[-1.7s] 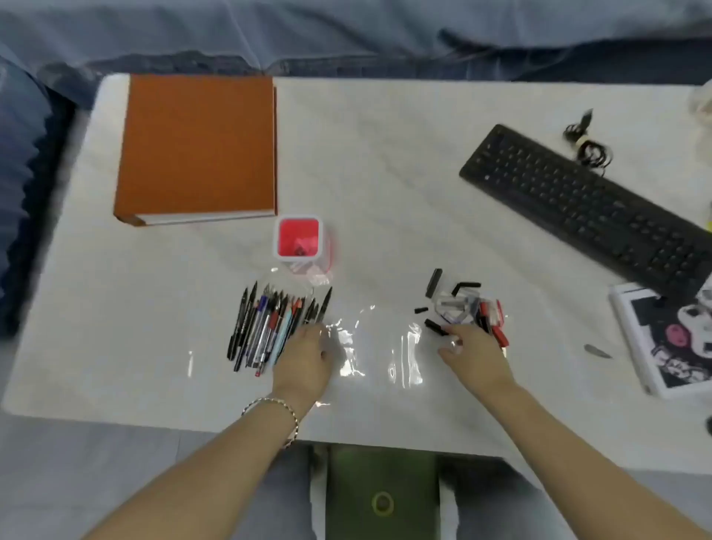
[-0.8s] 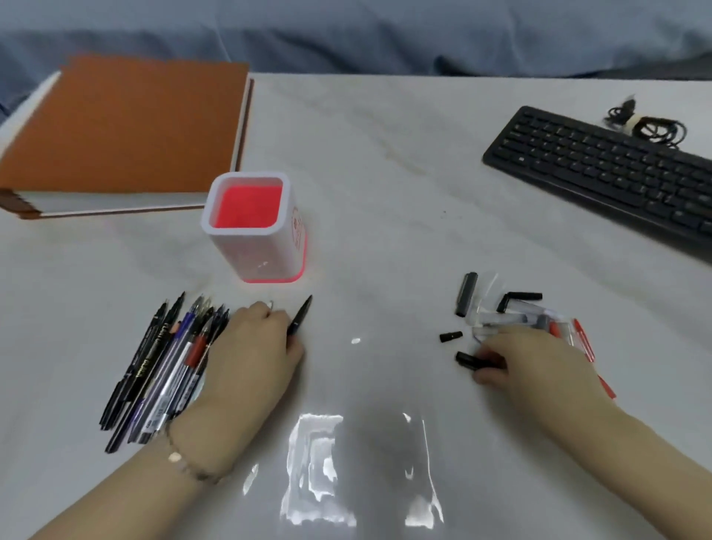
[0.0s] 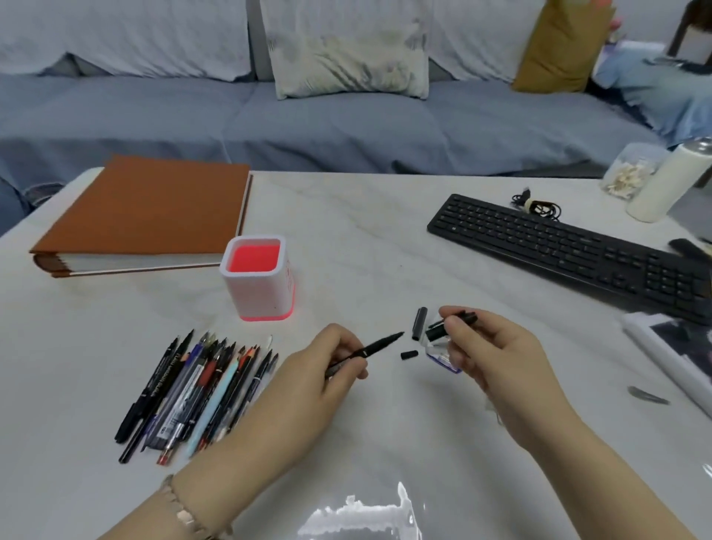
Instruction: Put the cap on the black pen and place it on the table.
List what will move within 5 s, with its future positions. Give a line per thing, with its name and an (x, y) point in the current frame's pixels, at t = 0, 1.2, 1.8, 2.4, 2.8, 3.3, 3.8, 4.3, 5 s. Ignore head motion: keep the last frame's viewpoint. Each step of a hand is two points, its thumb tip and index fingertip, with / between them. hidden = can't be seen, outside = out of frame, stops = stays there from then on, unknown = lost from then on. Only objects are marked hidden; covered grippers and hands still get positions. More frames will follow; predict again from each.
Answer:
black twin-tip marker: (358, 355) (377, 358) (313, 365) (310, 362) (317, 355) (329, 357) (332, 369) (311, 361) (302, 372)
black marker cap with clip: (449, 325) (411, 341) (311, 323) (277, 334) (277, 345) (283, 346) (285, 358) (273, 356) (264, 363)
small black cap: hidden hidden (451, 325) (444, 329) (422, 353) (399, 369) (405, 381) (409, 391) hidden
left hand: (363, 353)/(367, 354) (389, 354)/(396, 365) (313, 350)/(327, 343) (305, 351)/(309, 343) (310, 348)/(305, 337) (324, 352)/(316, 342) (331, 367)/(324, 358) (309, 354)/(309, 349) (302, 364)/(295, 353)
right hand: (444, 318)/(434, 313) (406, 350)/(397, 345) (455, 319)/(451, 316) (449, 333)/(443, 326) (412, 362)/(415, 349) (385, 379)/(388, 361) (393, 389)/(389, 381) (408, 395)/(397, 393) (405, 348)/(404, 344)

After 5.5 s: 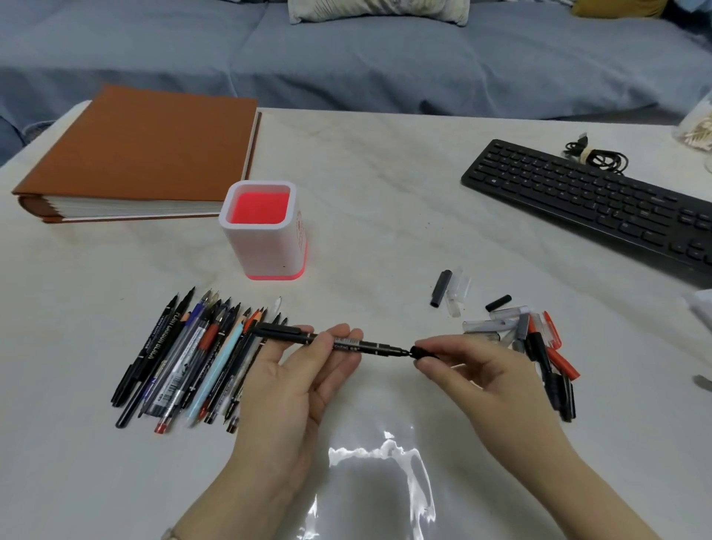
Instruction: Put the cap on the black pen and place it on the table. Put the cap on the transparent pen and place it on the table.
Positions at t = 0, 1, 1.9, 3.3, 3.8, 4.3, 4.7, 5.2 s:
black twin-tip marker: (333, 343) (399, 354) (395, 336) stops
black marker cap with clip: (280, 332) (378, 324) (387, 299) stops
small black cap: (422, 353) hidden (406, 386) stops
transparent pen: hidden (278, 329) (287, 345) (348, 355) (379, 382) (391, 390) (396, 378) (446, 400)
clear pen cap: (455, 305) (455, 305) (451, 298) (441, 329) (440, 336) (439, 352) (439, 357) (494, 380)
left hand: (329, 333)/(320, 322) (317, 352)/(322, 336) (279, 353)/(271, 351) (346, 358)/(357, 352) (384, 383)/(395, 377) (389, 393)/(412, 398) (393, 378)/(415, 390) (435, 397)/(458, 406)
right hand: (414, 364)/(411, 360) (410, 379)/(409, 394) (449, 295)/(452, 286) (437, 330)/(441, 298) (436, 338)/(442, 310) (434, 361)/(432, 329) (425, 358)/(438, 336) (464, 382)/(477, 362)

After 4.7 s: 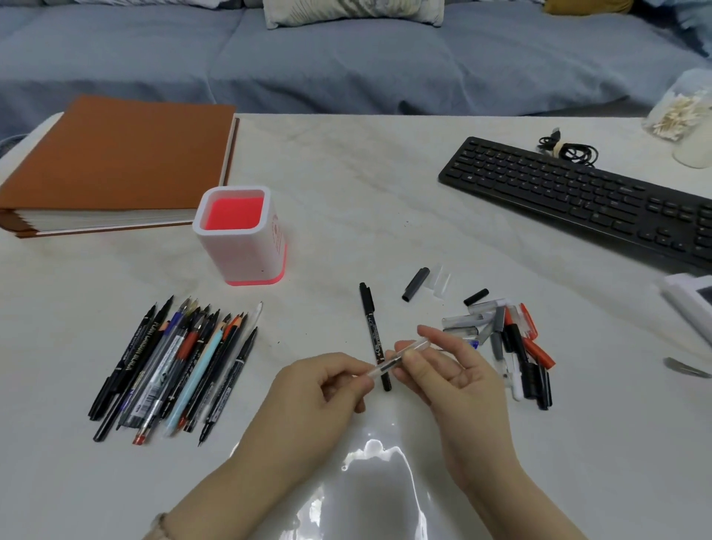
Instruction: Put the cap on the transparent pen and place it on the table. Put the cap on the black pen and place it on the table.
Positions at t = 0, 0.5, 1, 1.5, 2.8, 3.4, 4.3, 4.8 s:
transparent pen: (368, 375) (418, 395) (383, 358) (381, 359) (342, 385) (343, 367) (364, 369) (365, 368)
clear pen cap: (408, 352) (466, 372) (503, 323) hidden hidden hidden hidden hidden
translucent pen cap: hidden hidden hidden (502, 369) (388, 366) (378, 352) (353, 319) (356, 318)
black twin-tip marker: (229, 384) (229, 384) (229, 384) (229, 384) (229, 384) (229, 384) (260, 361) (308, 347)
left hand: (369, 376)/(388, 386) (411, 392)/(433, 399) (388, 354)/(401, 356) (381, 356)/(399, 361) (360, 387)/(374, 374) (355, 369)/(359, 366) (254, 359)/(253, 354) (319, 345)/(332, 343)
right hand: (399, 354)/(411, 332) (439, 376)/(451, 356) (505, 320)/(496, 299) (493, 359)/(498, 362) (401, 346)/(385, 353) (380, 341)/(366, 354) (357, 326)/(360, 289) (483, 291)/(464, 287)

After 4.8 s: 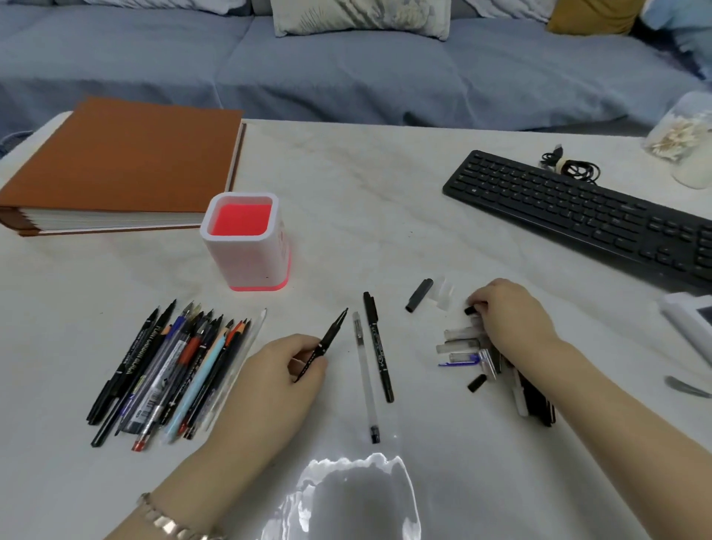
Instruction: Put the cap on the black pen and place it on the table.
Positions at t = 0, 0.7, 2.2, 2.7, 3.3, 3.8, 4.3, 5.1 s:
small black cap: (477, 383) (482, 386) (437, 390) (469, 383) stops
black twin-tip marker: (313, 356) (342, 358) (373, 359) (378, 356) (369, 359) (372, 356) (377, 362) (389, 349)
small black cap: hidden hidden hidden hidden (509, 353) (461, 381) (450, 384) hidden
left hand: (323, 355)/(338, 354) (349, 348)/(350, 340) (377, 349)/(377, 350) (386, 343)/(385, 347) (369, 343)/(373, 351) (366, 340)/(372, 342) (384, 353)/(383, 353) (396, 350)/(411, 365)
right hand: (486, 305)/(467, 299) (475, 386)/(468, 386) (421, 395)/(417, 401) (503, 381)/(493, 370) (499, 354)/(500, 355) (442, 396)/(452, 384) (442, 389)/(434, 350) (545, 392)/(544, 388)

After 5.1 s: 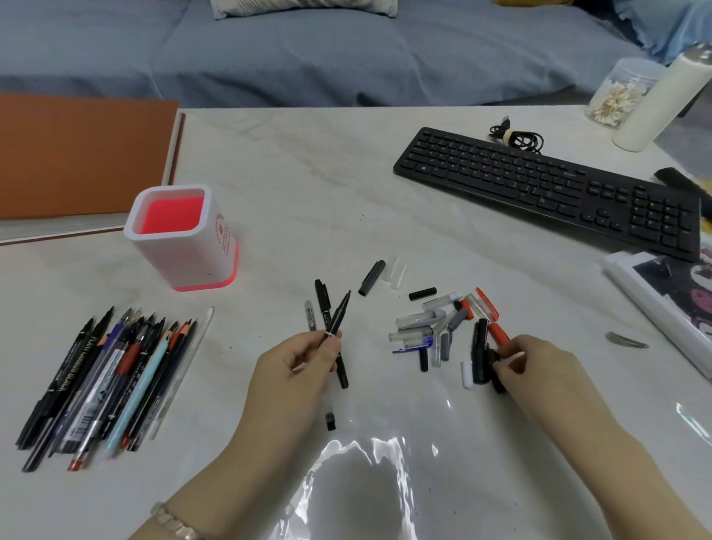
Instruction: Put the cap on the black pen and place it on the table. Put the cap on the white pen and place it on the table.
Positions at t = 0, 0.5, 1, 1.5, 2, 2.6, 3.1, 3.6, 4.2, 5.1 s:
black twin-tip marker: (328, 335) (314, 361) (317, 386) (334, 389) (286, 366) (310, 363) stops
small black cap: hidden hidden (272, 406) (269, 419) (267, 431) (321, 417) stops
black marker cap with clip: (495, 371) (428, 331) (392, 355) (370, 366) (307, 306) (303, 320) stops
white pen: (181, 372) (181, 372) (181, 372) (181, 372) (181, 348) (213, 339) (263, 344) (275, 361) (308, 381) (303, 385)
white pen cap: (467, 374) (467, 374) (467, 374) (467, 374) (467, 374) (467, 374) (448, 364) (430, 347) (384, 328) (349, 354)
left hand: (337, 335)/(352, 348) (335, 365)/(329, 359) (337, 393)/(343, 378) (335, 388)/(344, 394) (171, 376)/(185, 364) (201, 390)/(190, 387) (267, 335)/(265, 346) (281, 358)/(283, 367) (315, 377)/(325, 371) (312, 386)/(317, 401)
right hand: (495, 360)/(494, 356) (417, 340)/(414, 330) (378, 357)/(370, 357) (346, 373)/(347, 372) (289, 313)/(282, 290) (325, 356)/(319, 348) (421, 368)/(422, 349) (427, 341)/(415, 342) (379, 316)/(368, 326) (333, 352)/(334, 349)

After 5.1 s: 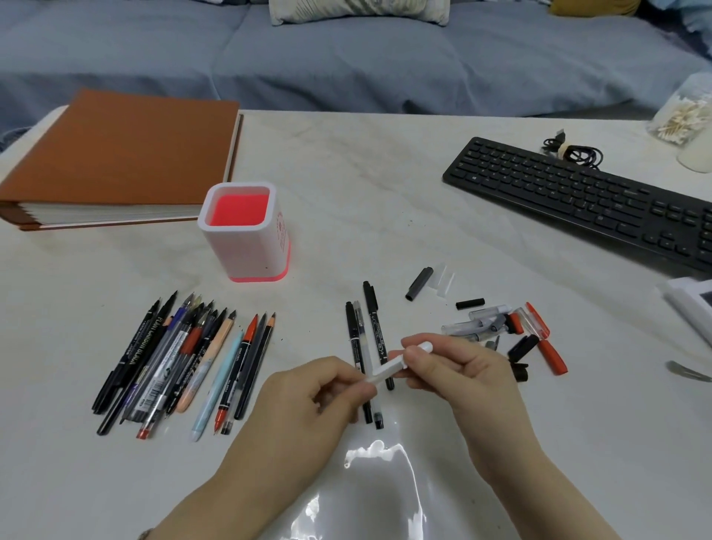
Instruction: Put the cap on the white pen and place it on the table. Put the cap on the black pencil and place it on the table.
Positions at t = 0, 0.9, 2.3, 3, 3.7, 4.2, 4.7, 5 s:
white pen: (368, 381) (387, 352) (391, 357) stops
white pen cap: (409, 356) (388, 295) (382, 308) stops
black pencil: (255, 366) (265, 345) (354, 355) (372, 348) (370, 363) (363, 370) (396, 353) (371, 350)
clear pencil cap: hidden hidden (487, 323) (508, 302) (434, 338) (393, 344) (403, 294) (359, 307)
gray gel pen: (245, 374) (245, 374) (245, 374) (245, 374) (245, 374) (245, 374) (258, 357) (279, 350)
left hand: (371, 383)/(379, 399) (263, 385)/(258, 380) (348, 357)/(359, 363) (366, 351)/(378, 353) (367, 367)/(382, 365) (345, 383)/(356, 382) (257, 371)/(264, 351) (276, 354)/(289, 333)
right hand: (394, 352)/(397, 350) (375, 327)/(370, 319) (497, 320)/(486, 313) (499, 307)/(502, 311) (423, 341)/(413, 337) (380, 347)/(370, 355) (392, 293)/(398, 289) (396, 335)/(395, 311)

